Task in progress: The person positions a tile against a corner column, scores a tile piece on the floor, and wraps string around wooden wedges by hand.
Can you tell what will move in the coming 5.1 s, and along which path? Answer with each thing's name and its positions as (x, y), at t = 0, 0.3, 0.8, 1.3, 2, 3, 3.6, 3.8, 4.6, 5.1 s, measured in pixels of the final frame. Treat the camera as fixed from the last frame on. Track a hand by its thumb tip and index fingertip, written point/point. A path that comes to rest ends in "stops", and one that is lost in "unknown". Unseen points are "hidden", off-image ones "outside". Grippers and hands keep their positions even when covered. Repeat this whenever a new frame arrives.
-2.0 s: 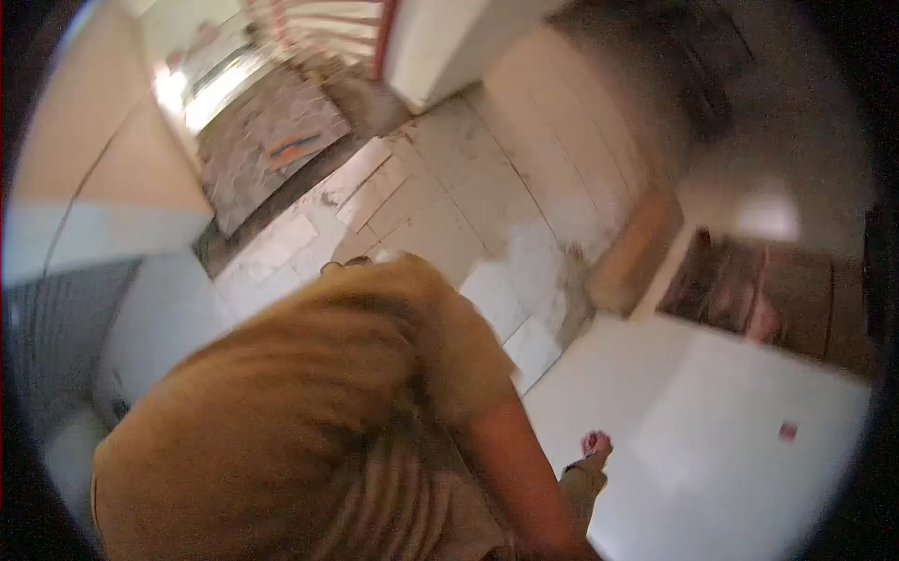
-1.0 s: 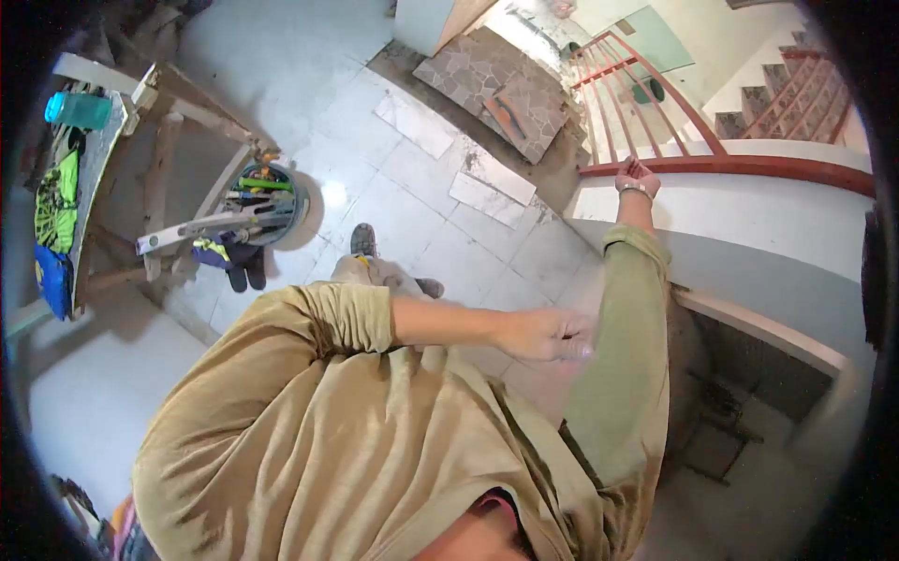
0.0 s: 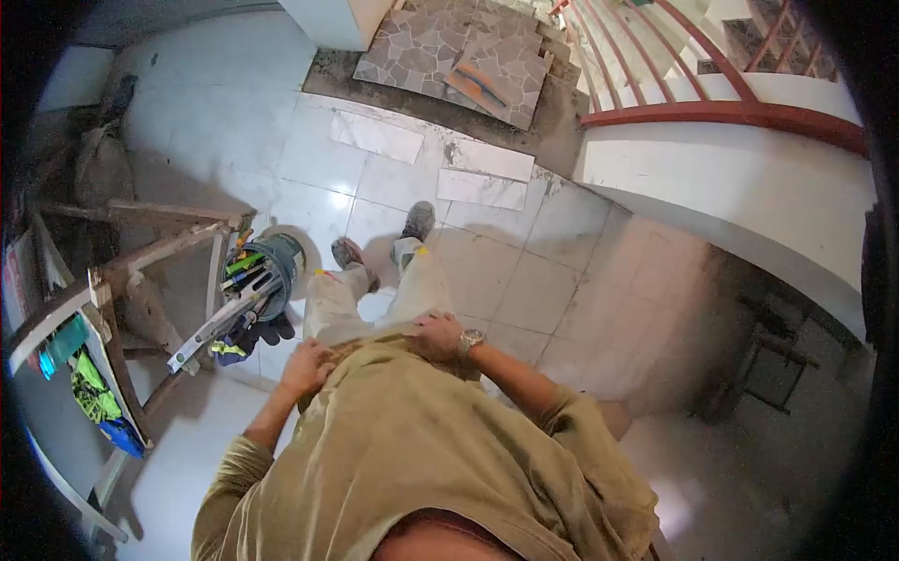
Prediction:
white marbled tile piece: (377, 136) (377, 136) (377, 136) (376, 137) (378, 142) (367, 155) (376, 149) (375, 144) (364, 121) (366, 137)
left hand: (328, 364)/(328, 354) (322, 373)/(320, 381) (343, 153)/(343, 153) (344, 137)/(348, 110) (341, 130)/(341, 122) (335, 142)/(339, 134) (333, 144)/(342, 137) (335, 138)/(341, 132) (362, 119)/(360, 113) (362, 121)/(360, 115)
right hand: (419, 347)/(415, 339) (418, 353)/(424, 356) (405, 174)/(408, 173) (402, 146)/(401, 126) (393, 146)/(396, 129) (386, 159)/(391, 160) (394, 150)/(405, 155) (393, 149)/(404, 150) (378, 136)/(384, 133) (393, 119)/(394, 116)

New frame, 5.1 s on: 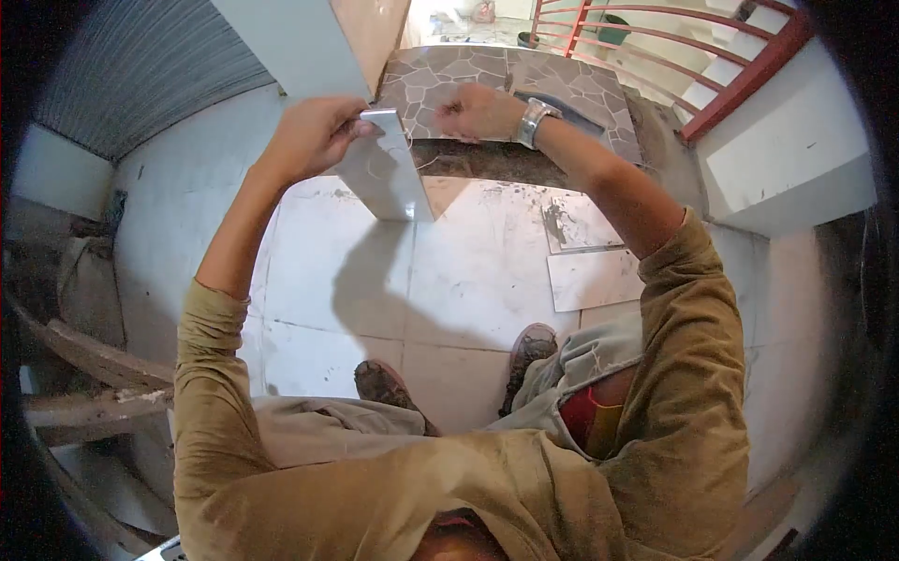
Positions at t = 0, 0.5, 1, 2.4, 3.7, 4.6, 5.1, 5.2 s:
white marbled tile piece: (386, 168) (389, 163) (374, 155) (388, 151) (331, 55) (268, 168) (252, 221) (252, 218)
left hand: (368, 125)/(362, 114) (375, 138)/(378, 125) (384, 100)/(380, 83) (267, 31)/(290, 14) (322, 53)/(339, 56) (274, 172)/(282, 170) (249, 226)/(256, 222) (251, 227)/(256, 225)
right hand: (444, 128)/(446, 128) (422, 129)/(423, 128) (405, 161)/(409, 156) (406, 159)/(412, 144) (378, 22)/(369, 32) (445, 147)/(451, 154) (713, 198)/(715, 205) (726, 213)/(728, 221)

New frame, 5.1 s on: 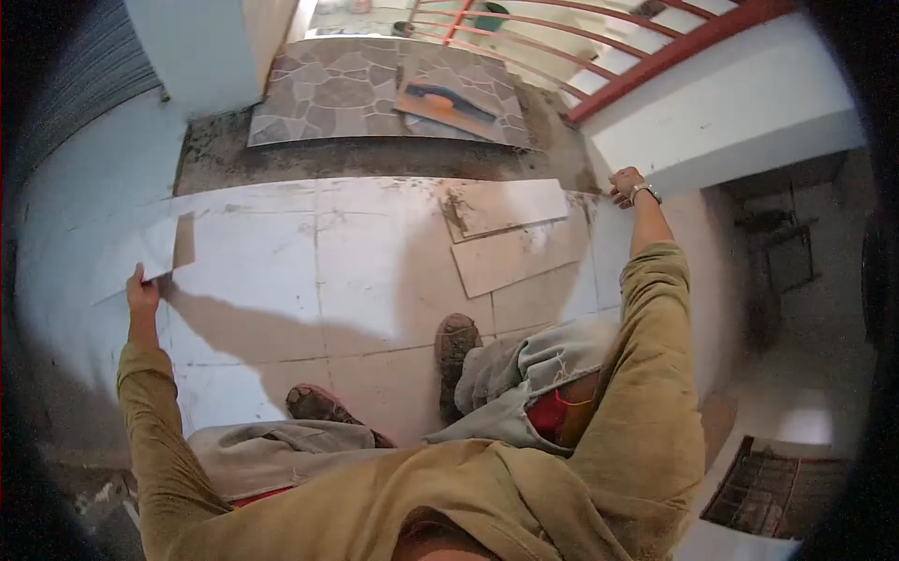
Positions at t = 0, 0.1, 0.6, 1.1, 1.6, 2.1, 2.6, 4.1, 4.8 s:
white marbled tile piece: (140, 255) (140, 252) (144, 258) (144, 270) (142, 273) (147, 267) (140, 264) (122, 250) (122, 250)
left hand: (139, 262)/(144, 256) (140, 262)/(144, 260) (150, 267)/(155, 265) (149, 282)/(150, 280) (158, 296)/(155, 297) (155, 293)/(155, 299) (185, 286)/(156, 276) (256, 166)/(257, 161) (347, 196)/(345, 188)
right hand: (609, 177)/(610, 183) (622, 189)/(623, 196) (621, 190)/(623, 198) (612, 183)/(613, 188) (610, 183)/(610, 186) (595, 171)/(599, 175) (591, 171)/(592, 176) (582, 175)/(580, 196) (637, 255)/(635, 248)

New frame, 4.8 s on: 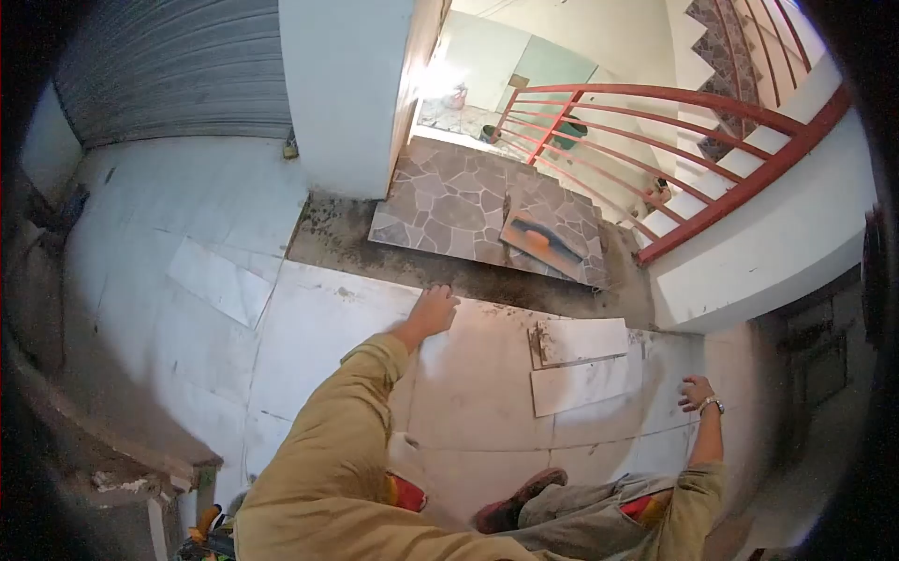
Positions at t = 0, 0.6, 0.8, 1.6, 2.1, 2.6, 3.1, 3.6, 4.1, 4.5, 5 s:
left hand: (456, 314)/(454, 306) (461, 323)/(459, 319) (454, 323)/(455, 317) (447, 327)/(448, 322) (474, 361)/(471, 338) (489, 389)/(487, 365) (490, 392)/(488, 367) (483, 389)/(485, 367) (481, 393)/(484, 372) (472, 388)/(471, 367) (487, 387)/(479, 372)
right hand: (681, 391)/(680, 384) (683, 374)/(680, 374) (685, 379)/(682, 378) (691, 389)/(688, 389) (658, 319)/(653, 302) (570, 397)/(568, 380) (600, 391)/(592, 385) (608, 384)/(600, 380) (609, 381)/(602, 373) (611, 382)/(605, 373) (617, 378)/(611, 373)

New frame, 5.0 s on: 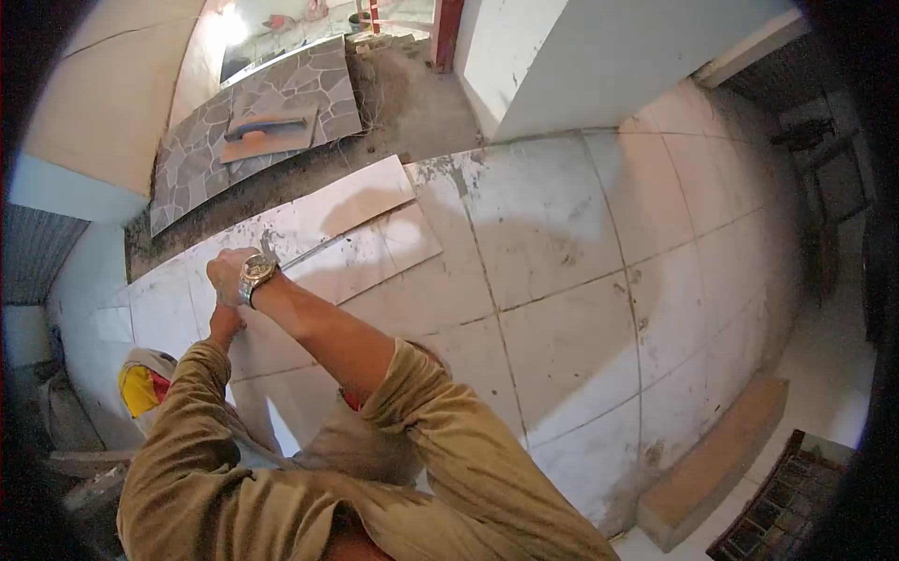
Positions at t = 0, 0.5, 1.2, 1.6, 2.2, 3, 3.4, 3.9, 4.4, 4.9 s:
thin white string: hidden hidden hidden hidden hidden (230, 302) (242, 297) (206, 285) (149, 258) (166, 284)
left hand: (242, 313)/(236, 300) (252, 309)/(246, 290) (250, 327)/(238, 311) (251, 326)/(236, 314) (250, 326)/(236, 310) (244, 315)/(238, 315) (258, 308)/(257, 295) (207, 306)/(212, 304) (138, 276)/(147, 280) (151, 274)/(151, 266)
right hand: (226, 291)/(228, 284) (219, 289)/(216, 278) (226, 289)/(225, 277) (220, 289)/(227, 282) (218, 290)/(226, 278) (215, 291)/(225, 281) (220, 305)/(228, 295) (195, 284)/(214, 289) (160, 241)/(166, 240) (161, 250)/(165, 264)

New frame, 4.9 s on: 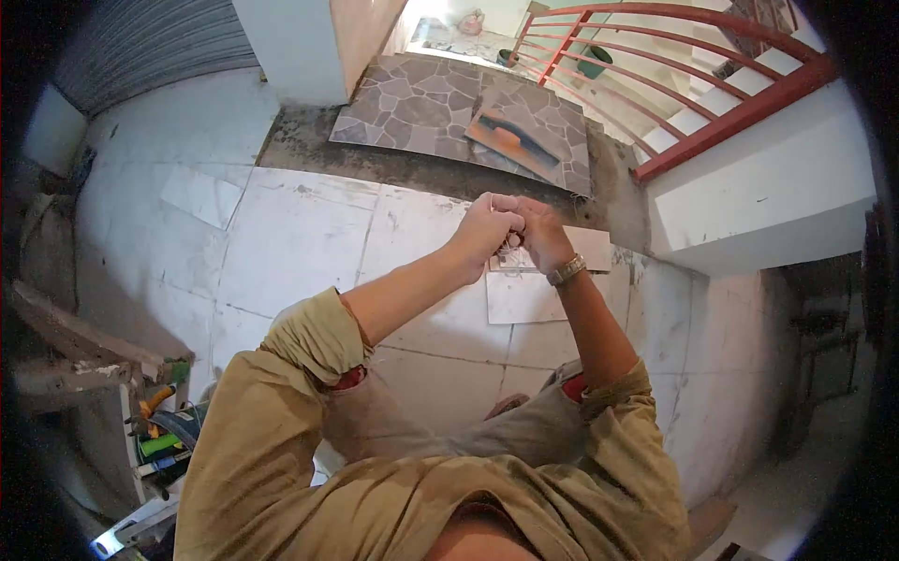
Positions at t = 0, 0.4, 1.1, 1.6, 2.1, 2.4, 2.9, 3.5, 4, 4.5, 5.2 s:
thin white string: (511, 236) (522, 204) (502, 214) (514, 212) (514, 229) (512, 215) (465, 180) (530, 196) (531, 198) (533, 197) (543, 200)
left hand: (520, 218)/(517, 209) (519, 217)/(528, 217) (507, 224)/(509, 213) (500, 210)/(488, 188) (505, 209)/(491, 191) (488, 208)/(476, 184) (452, 149)/(448, 138) (517, 173)/(515, 155) (506, 169)/(507, 151) (520, 188)/(523, 176) (540, 203)/(535, 200)
right hand: (515, 199)/(501, 212) (552, 189)/(550, 184) (501, 199)/(498, 203) (508, 206)/(504, 207) (504, 206)/(500, 212) (522, 195)/(521, 205) (592, 193)/(589, 206) (563, 217)/(564, 189) (547, 209)/(544, 195) stops

